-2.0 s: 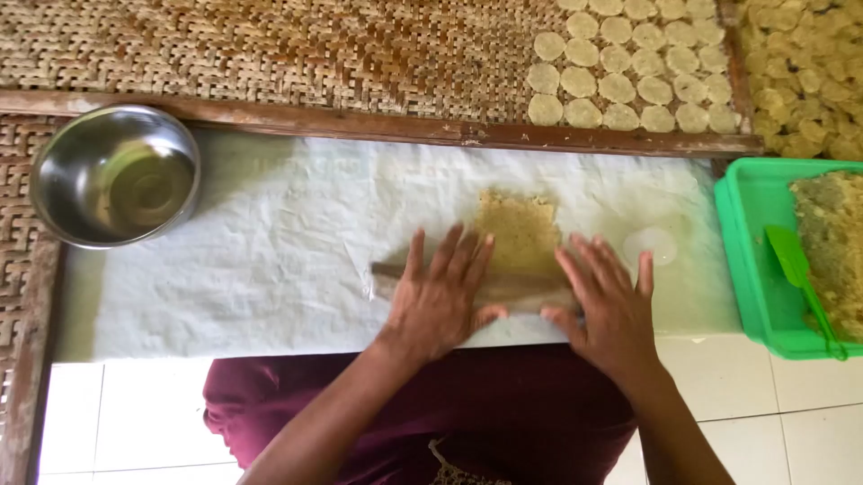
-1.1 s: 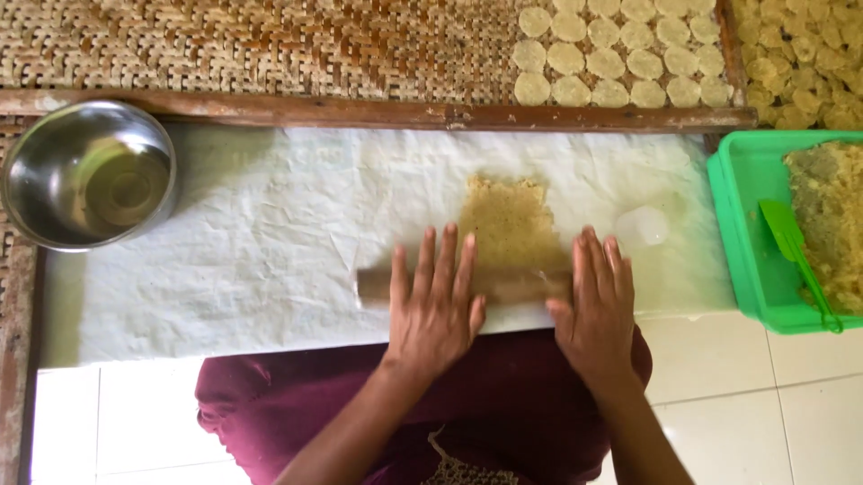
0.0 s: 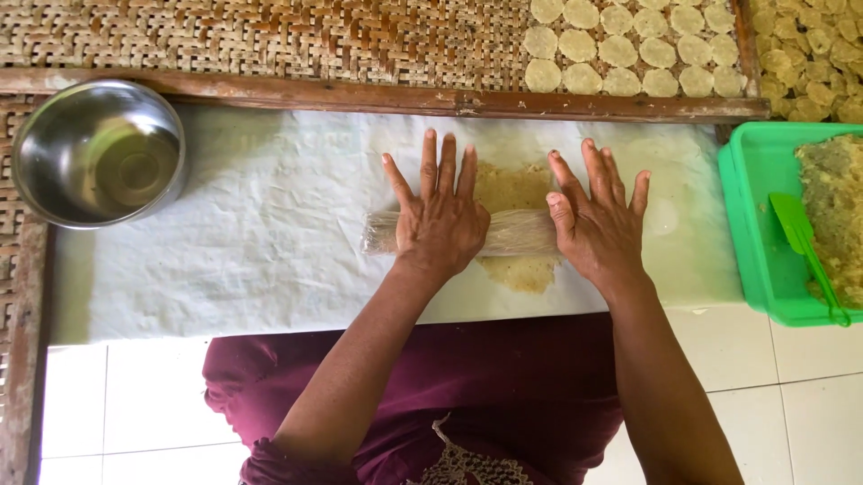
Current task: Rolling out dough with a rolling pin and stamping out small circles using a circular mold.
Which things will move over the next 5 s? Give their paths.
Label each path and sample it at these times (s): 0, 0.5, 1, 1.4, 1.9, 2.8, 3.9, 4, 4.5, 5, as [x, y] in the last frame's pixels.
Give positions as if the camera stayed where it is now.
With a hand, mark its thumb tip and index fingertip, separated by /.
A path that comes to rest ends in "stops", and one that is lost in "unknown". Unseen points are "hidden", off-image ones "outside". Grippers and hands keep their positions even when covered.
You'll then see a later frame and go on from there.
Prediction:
wooden rolling pin: [491, 233] [491, 257] [497, 240] [493, 214] [498, 247] [403, 177] [479, 227] [489, 238] [495, 206] [493, 241]
flat sheet of yellow dough: [515, 207] [515, 207] [515, 207] [515, 207] [515, 207] [523, 257] stops
left hand: [474, 208]/[468, 147] [482, 256]/[466, 200] [493, 220]/[485, 159] [486, 180]/[477, 113] [498, 244]/[476, 190] [397, 223]/[355, 142] [461, 252]/[454, 178] [478, 266]/[480, 191] [496, 173]/[477, 111] [493, 254]/[476, 194]
right hand: [554, 195]/[556, 157] [569, 246]/[580, 204] [572, 208]/[580, 168] [544, 165]/[559, 117] [566, 234]/[582, 188] [545, 196]/[518, 163] [619, 185]/[621, 169] [562, 203]/[567, 168] [538, 147]/[548, 99] [552, 231]/[566, 183]

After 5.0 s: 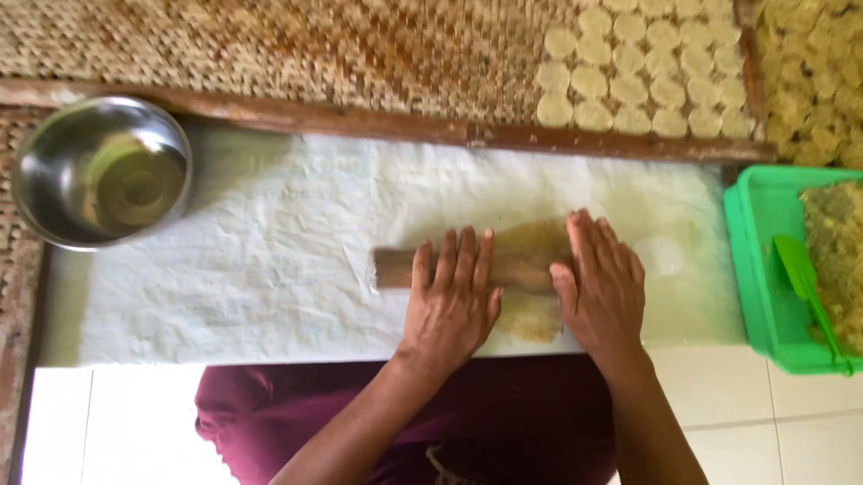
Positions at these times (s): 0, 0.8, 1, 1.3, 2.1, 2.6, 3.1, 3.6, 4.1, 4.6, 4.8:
wooden rolling pin: [499, 271] [500, 240] [494, 252] [499, 276] [428, 227] [425, 246] [491, 308] [499, 240] [497, 279] [479, 268] [417, 213]
flat sheet of yellow dough: [529, 299] [529, 299] [529, 299] [529, 299] [522, 285] [520, 277] [526, 269] stops
left hand: [498, 283]/[484, 224] [495, 227]/[479, 173] [495, 254]/[472, 201] [471, 299]/[486, 244] [400, 268]/[385, 197] [395, 285]/[379, 214] [467, 327]/[475, 265] [492, 186]/[486, 125] [495, 281]/[473, 224] [442, 292]/[438, 240] [394, 260]/[359, 190]
right hand: [558, 264]/[572, 216] [556, 208]/[555, 165] [564, 223]/[564, 181] [558, 289]/[582, 236] [540, 329]/[547, 324] [534, 258]/[532, 253] [573, 291]/[565, 261] [544, 171]/[550, 126] [551, 253]/[561, 211] [682, 239]/[678, 212] [583, 225]/[561, 204]

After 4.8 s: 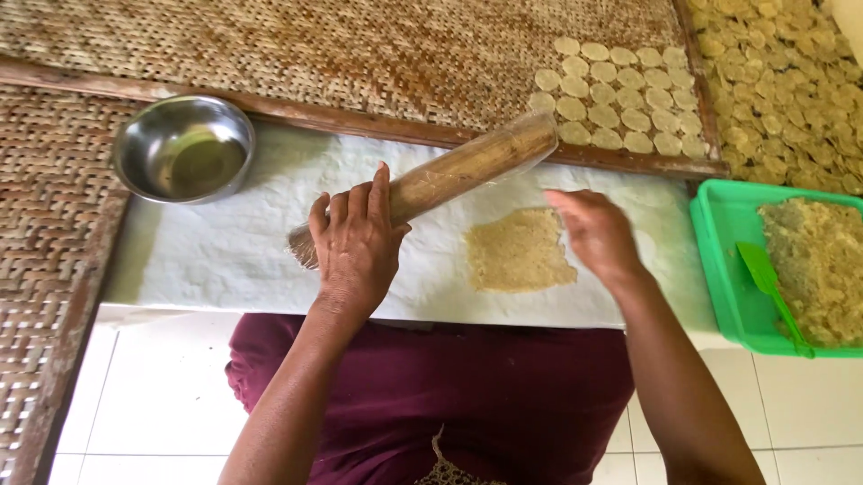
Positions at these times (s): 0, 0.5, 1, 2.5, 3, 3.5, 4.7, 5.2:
wooden rolling pin: [426, 187] [426, 204] [448, 209] [496, 273] [407, 181] [389, 199] [371, 195] [448, 269]
flat sheet of yellow dough: [519, 251] [513, 260] [512, 266] [515, 242] [508, 255] [508, 252] [456, 244] [456, 244]
left hand: [406, 230]/[381, 164] [406, 245]/[381, 182] [425, 249]/[406, 187] [457, 291]/[468, 244] [382, 236]/[350, 173] [369, 250]/[335, 193] [352, 250]/[317, 197] [430, 289]/[427, 233]
right hand: [566, 216]/[547, 198] [546, 231]/[549, 237] [546, 270]/[549, 263] [547, 277]/[570, 229] [497, 303]/[503, 275] [525, 259]/[523, 250] [533, 220]/[525, 204] [488, 272]/[492, 235]

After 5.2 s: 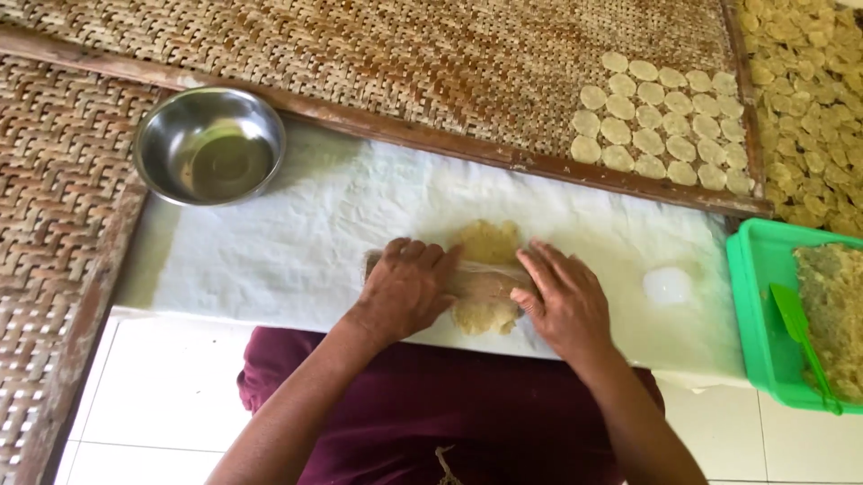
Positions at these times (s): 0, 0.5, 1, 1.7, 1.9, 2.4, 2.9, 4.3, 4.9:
wooden rolling pin: [475, 283] [482, 242] [487, 280] [490, 294] [490, 290] [487, 299] [490, 289] [487, 281] [484, 294]
left hand: [455, 303]/[457, 244] [463, 196]/[447, 141] [453, 306]/[456, 249] [480, 270]/[463, 213] [460, 258]/[449, 206] [452, 277]/[440, 228] [453, 257]/[452, 206] [451, 255]/[446, 204] [453, 290]/[441, 239]
right hand: [517, 291]/[522, 251] [521, 206]/[525, 169] [538, 304]/[536, 252] [529, 297]/[536, 240] [532, 279]/[531, 233] [538, 280]/[542, 241] [532, 250]/[531, 217] [529, 242]/[527, 210] [536, 293]/[548, 249]

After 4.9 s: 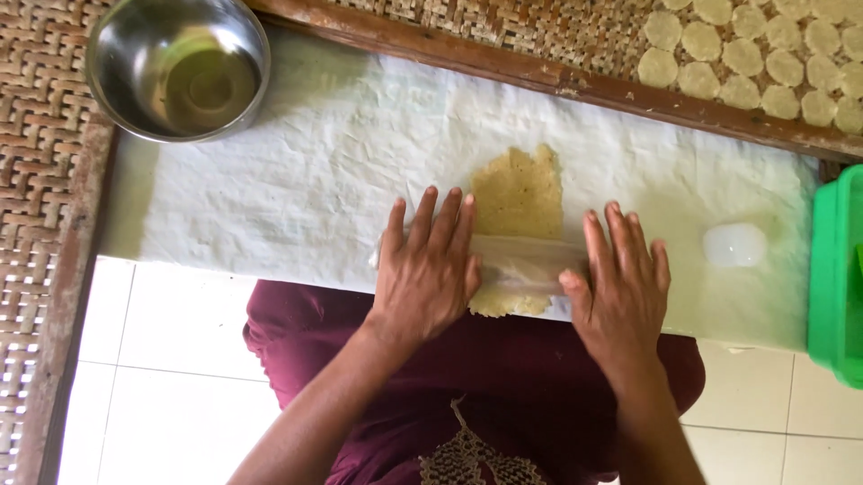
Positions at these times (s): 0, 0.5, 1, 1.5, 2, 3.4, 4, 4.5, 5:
wooden rolling pin: [510, 263] [517, 254] [514, 252] [520, 202] [514, 231] [518, 186] [511, 236] [513, 248] [500, 273]
left hand: [474, 255]/[465, 194] [490, 245]/[473, 191] [497, 277]/[481, 204] [502, 142]/[507, 72] [481, 213]/[471, 157] [492, 137]/[485, 60] [481, 254]/[467, 183] [454, 253]/[475, 199] [480, 278]/[474, 208]
right hand: [572, 270]/[594, 214] [565, 262]/[576, 213] [547, 288]/[564, 228] [571, 160]/[578, 107] [562, 228]/[573, 176] [571, 133]/[575, 86] [556, 265]/[580, 200] [565, 279]/[568, 217] [544, 294]/[566, 226]

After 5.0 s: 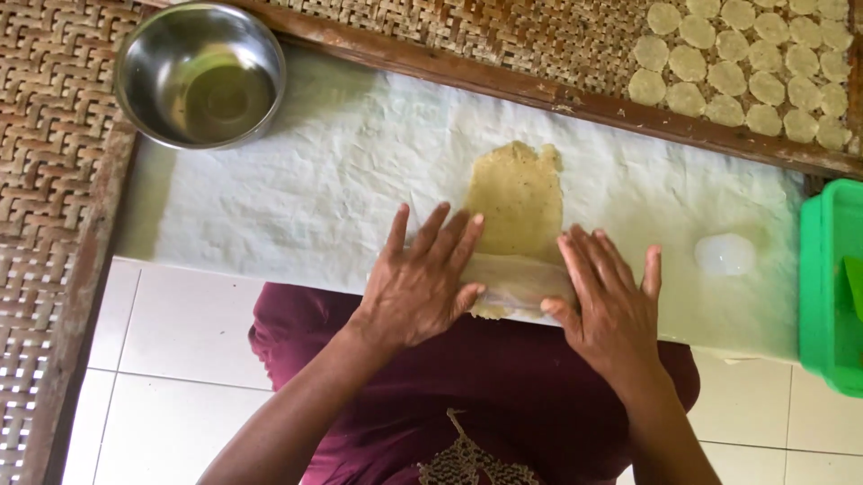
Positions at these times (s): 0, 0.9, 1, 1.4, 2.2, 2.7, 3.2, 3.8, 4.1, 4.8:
wooden rolling pin: [504, 280] [506, 286] [506, 284] [531, 223] [527, 202] [522, 246] [522, 226] [537, 144] [536, 149] [531, 190]
left hand: [484, 285]/[477, 216] [474, 281]/[468, 214] [485, 305]/[472, 227] [498, 244]/[503, 154] [499, 124]/[505, 52] [500, 245]/[484, 172] [497, 244]/[491, 168] [526, 64]/outside [524, 80]/[520, 2] [506, 153]/[499, 91]
right hand: [548, 300]/[567, 234] [553, 308]/[575, 238] [543, 322]/[567, 252] [579, 264]/[601, 190] [579, 157]/[586, 103] [566, 265]/[586, 202] [554, 257]/[575, 202] [598, 92]/[617, 31] [594, 99]/[603, 51] [583, 173]/[597, 118]

